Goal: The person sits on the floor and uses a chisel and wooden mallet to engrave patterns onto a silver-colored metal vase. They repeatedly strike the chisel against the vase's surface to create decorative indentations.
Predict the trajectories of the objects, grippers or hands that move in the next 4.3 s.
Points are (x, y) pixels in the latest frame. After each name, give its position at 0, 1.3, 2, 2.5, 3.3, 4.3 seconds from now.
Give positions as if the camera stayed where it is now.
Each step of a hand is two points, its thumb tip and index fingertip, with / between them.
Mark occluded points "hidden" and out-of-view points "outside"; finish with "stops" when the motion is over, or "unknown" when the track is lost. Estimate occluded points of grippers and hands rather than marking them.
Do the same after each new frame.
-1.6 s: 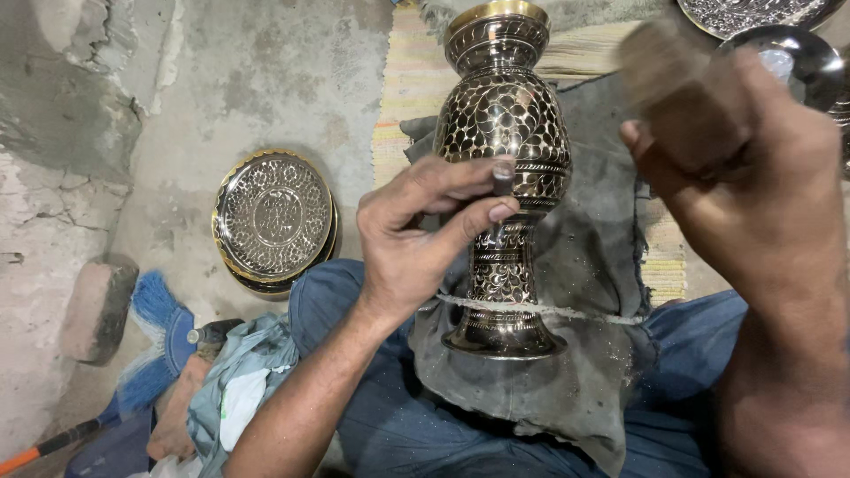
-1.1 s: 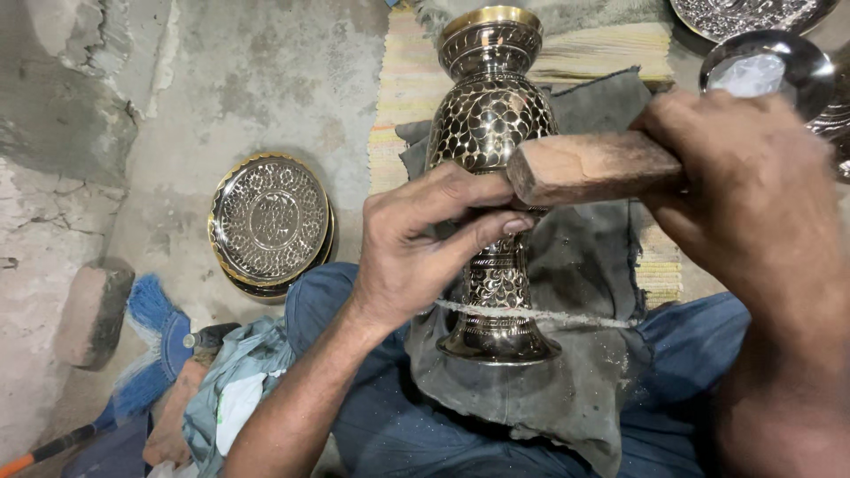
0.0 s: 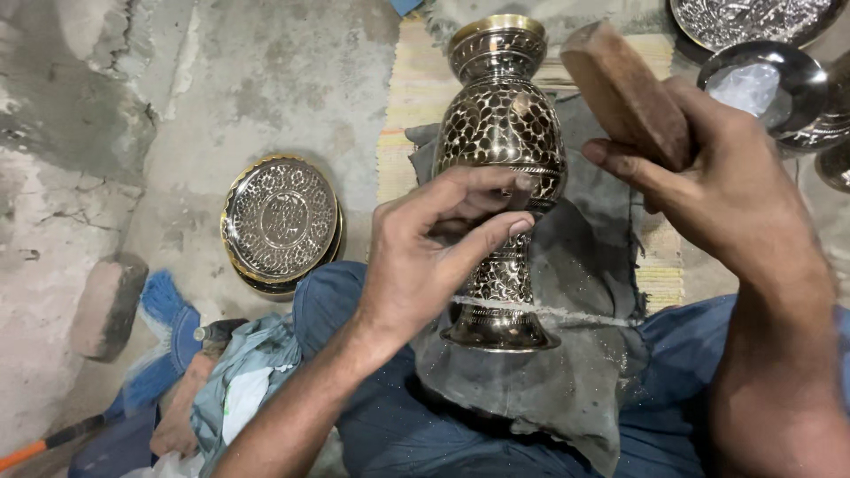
wooden block mallet: (640, 106) (670, 133) (624, 167) (639, 170) (624, 161) (618, 169)
small steel chisel: (518, 199) (539, 192) (538, 198) (532, 193) (529, 195) (487, 191)
left hand: (518, 228)/(510, 182) (534, 230)/(536, 183) (533, 231)/(530, 181) (527, 232)/(526, 187) (525, 229)/(519, 181) (474, 213)/(465, 180)
right hand: (598, 165)/(632, 124) (642, 173)/(671, 143) (634, 196)/(633, 136) (635, 199)/(646, 160) (633, 180)/(635, 140) (635, 176)/(641, 146)

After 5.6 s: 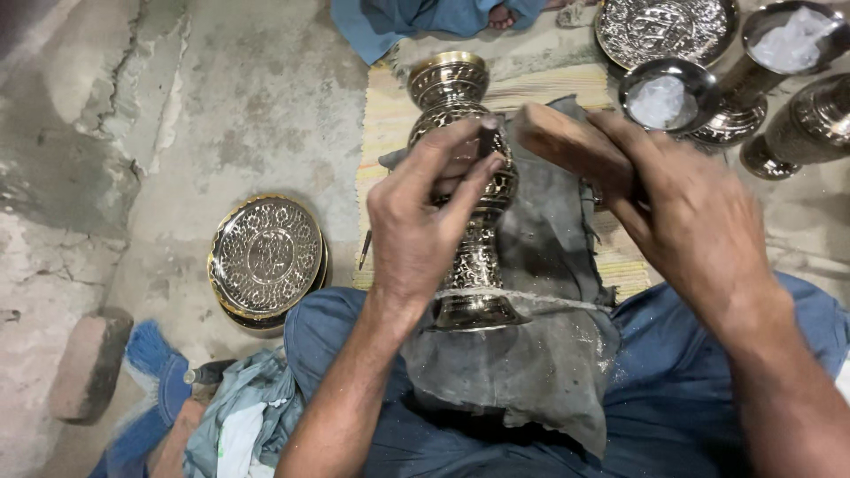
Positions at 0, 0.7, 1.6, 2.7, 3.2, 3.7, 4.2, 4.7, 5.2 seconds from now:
wooden block mallet: (591, 155) (520, 357) (608, 77) (650, 40) (607, 103) (618, 103) (642, 87) (661, 65) (610, 115)
small steel chisel: (486, 143) (402, 112) (480, 138) (485, 142) (487, 147) (488, 142) (493, 137) (485, 129) (482, 142)
left hand: (491, 167)/(475, 125) (423, 123)/(392, 106) (493, 162)/(472, 124) (493, 167)/(475, 126) (495, 166)/(477, 123) (492, 163)/(479, 116) (496, 163)/(483, 115) (490, 157)/(475, 111) (489, 162)/(475, 119)
right hand: (612, 199)/(613, 118) (525, 347)/(479, 317) (627, 91)/(607, 26) (620, 90)/(641, 50) (623, 114)/(642, 70) (633, 123)/(656, 96) (645, 122)/(647, 74) (643, 109)/(657, 72) (623, 122)/(646, 96)

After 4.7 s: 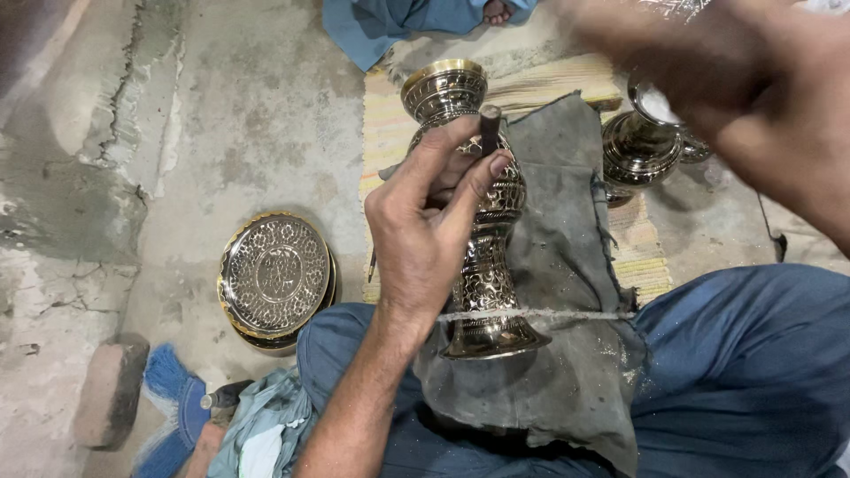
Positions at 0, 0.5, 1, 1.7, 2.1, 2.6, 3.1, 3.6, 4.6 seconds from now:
wooden block mallet: (677, 53) (623, 110) (644, 106) (586, 139) (576, 135) (576, 131) (636, 97) (679, 60) (597, 108)
small steel chisel: (489, 137) (487, 151) (504, 177) hidden hidden hidden (511, 170) (494, 155) (518, 151)
left hand: (496, 166)/(477, 119) (496, 171)/(478, 127) (500, 200)/(497, 153) (505, 201)/(503, 159) (504, 201)/(508, 154) (507, 199)/(512, 158) (504, 198)/(509, 147) (495, 184)/(488, 134) (511, 186)/(512, 143)
right hand: (660, 102)/(673, 61) (638, 117)/(662, 87) (641, 96)/(662, 75) (615, 137)/(627, 104) (614, 138)/(622, 98) (620, 132)/(623, 98) (599, 124)/(623, 102) (600, 108)/(636, 86) (584, 116)/(612, 97)

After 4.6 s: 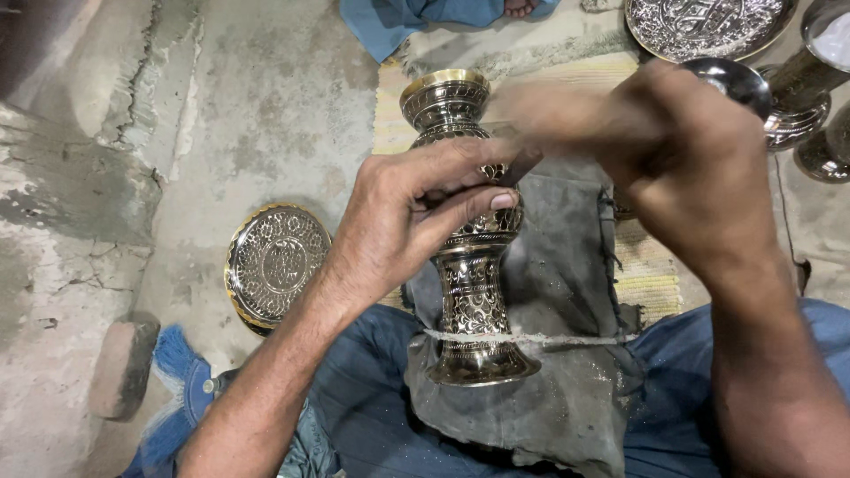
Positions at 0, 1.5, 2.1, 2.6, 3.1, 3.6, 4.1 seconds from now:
wooden block mallet: (604, 126) (567, 134) (631, 89) (630, 104) (598, 135) (626, 83) (614, 99)
small steel chisel: (515, 171) (505, 175) (512, 169) (519, 164) (471, 186) (478, 178) (481, 180)
left hand: (506, 207)/(510, 162) (502, 201)/(513, 150) (500, 200)/(503, 163) (508, 200)/(515, 146) (475, 202)/(456, 158) (477, 200)/(461, 157) (482, 198)/(463, 151)
right hand: (590, 134)/(621, 116) (590, 132)/(590, 112) (573, 142)/(607, 130) (584, 125)/(622, 119) (605, 138)/(611, 86) (659, 75)/(681, 63) (645, 83)/(626, 50)

